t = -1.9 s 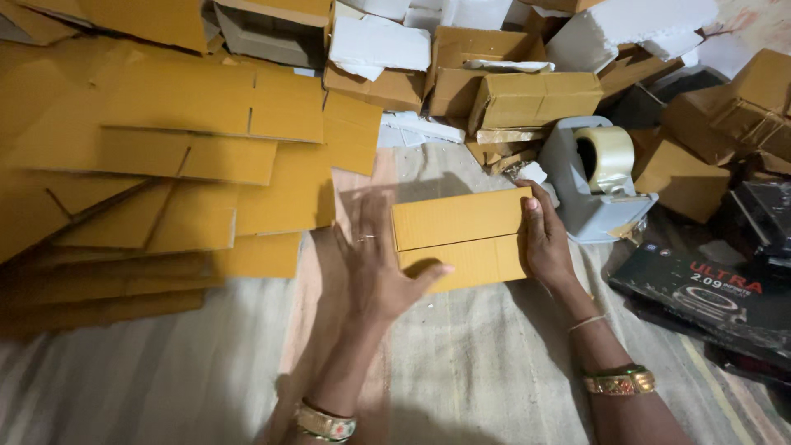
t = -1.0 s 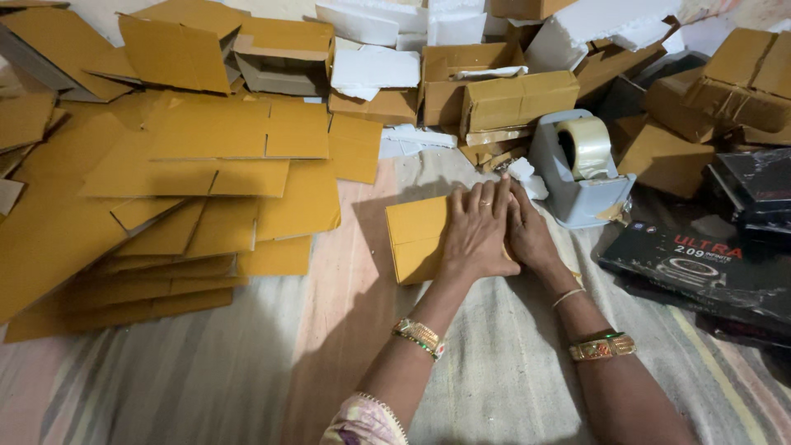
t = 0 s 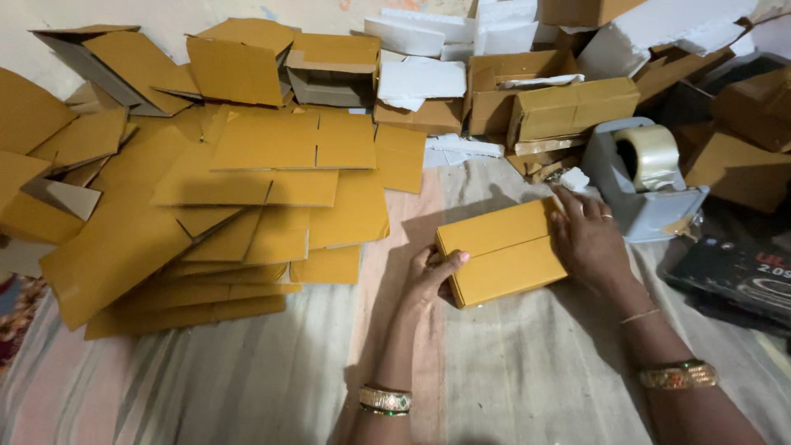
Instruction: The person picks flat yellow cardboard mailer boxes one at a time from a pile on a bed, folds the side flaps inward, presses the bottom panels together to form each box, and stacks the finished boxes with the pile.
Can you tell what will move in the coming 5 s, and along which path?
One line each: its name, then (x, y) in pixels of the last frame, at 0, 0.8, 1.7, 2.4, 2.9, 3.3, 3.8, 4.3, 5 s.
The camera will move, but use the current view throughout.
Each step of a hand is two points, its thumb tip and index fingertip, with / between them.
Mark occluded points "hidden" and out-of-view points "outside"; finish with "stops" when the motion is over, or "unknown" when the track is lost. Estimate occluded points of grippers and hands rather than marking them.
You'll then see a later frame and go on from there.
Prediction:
folded yellow cardboard box: (504, 251) (507, 264) (500, 264) stops
left hand: (464, 256)/(457, 243) (463, 268)/(453, 258) (454, 268)/(447, 259) (452, 272)/(442, 257) (454, 270)/(442, 254) (452, 268)/(437, 251) (456, 265)/(433, 241) (565, 306)/(514, 212) (546, 304)/(499, 211)
right hand: (552, 218)/(556, 188) (553, 226)/(559, 195) (550, 226)/(553, 197) (540, 221)/(541, 198) (555, 209)/(539, 211) (552, 209)/(546, 214) (552, 210)/(553, 213) (555, 210)/(549, 229) (547, 210)/(544, 221)

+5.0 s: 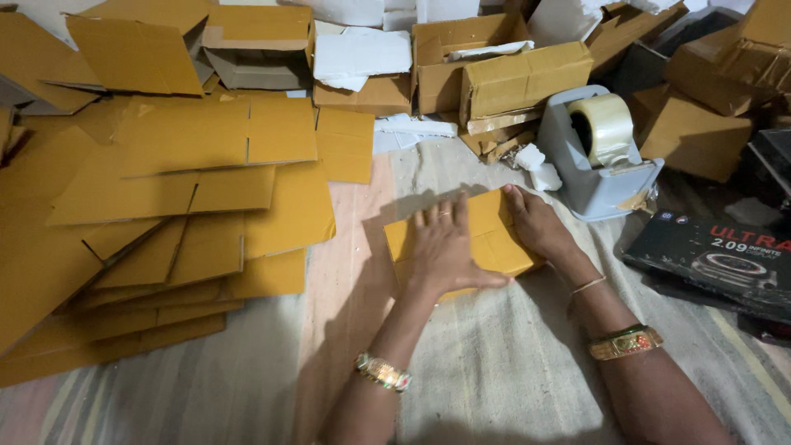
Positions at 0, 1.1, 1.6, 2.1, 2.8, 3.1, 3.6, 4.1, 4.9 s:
folded yellow cardboard box: (463, 245) (481, 246) (479, 246) (491, 235) (488, 235) (488, 235) (483, 231) (477, 231) (482, 221)
left hand: (511, 285)/(460, 192) (436, 256)/(431, 239) (442, 252)/(437, 230) (470, 269)/(438, 218) (468, 271)/(435, 220) (467, 274)/(435, 221) (464, 268)/(436, 220) (460, 265)/(431, 223) (461, 252)/(401, 199)
right hand: (508, 187)/(507, 197) (441, 255)/(424, 216) (523, 185)/(520, 169) (443, 249)/(431, 229) (491, 198)/(485, 191) (454, 226)/(446, 210) (509, 177)/(505, 169) (496, 188)/(487, 173) (571, 153)/(544, 182)

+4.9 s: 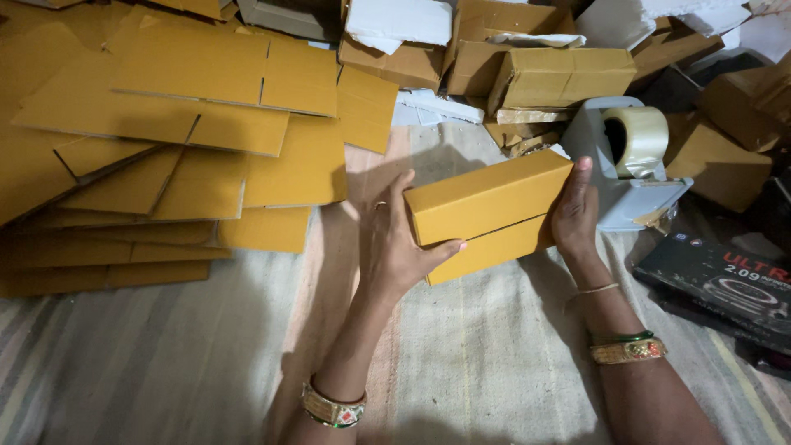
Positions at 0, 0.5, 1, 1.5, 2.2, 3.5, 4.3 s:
folded yellow cardboard box: (487, 216) (464, 217) (458, 211) (452, 212) (459, 211) (456, 225) (457, 226)
left hand: (465, 243)/(414, 177) (520, 225)/(516, 148) (407, 259)/(397, 183) (509, 209)/(513, 145) (422, 244)/(394, 186) (410, 250)/(415, 223) (456, 274)/(441, 174)
right hand: (585, 164)/(549, 191) (564, 171)/(530, 193) (546, 162)/(525, 192) (541, 164)/(517, 180) (545, 154)/(522, 186) (494, 197)/(500, 159) (495, 198)/(498, 161)

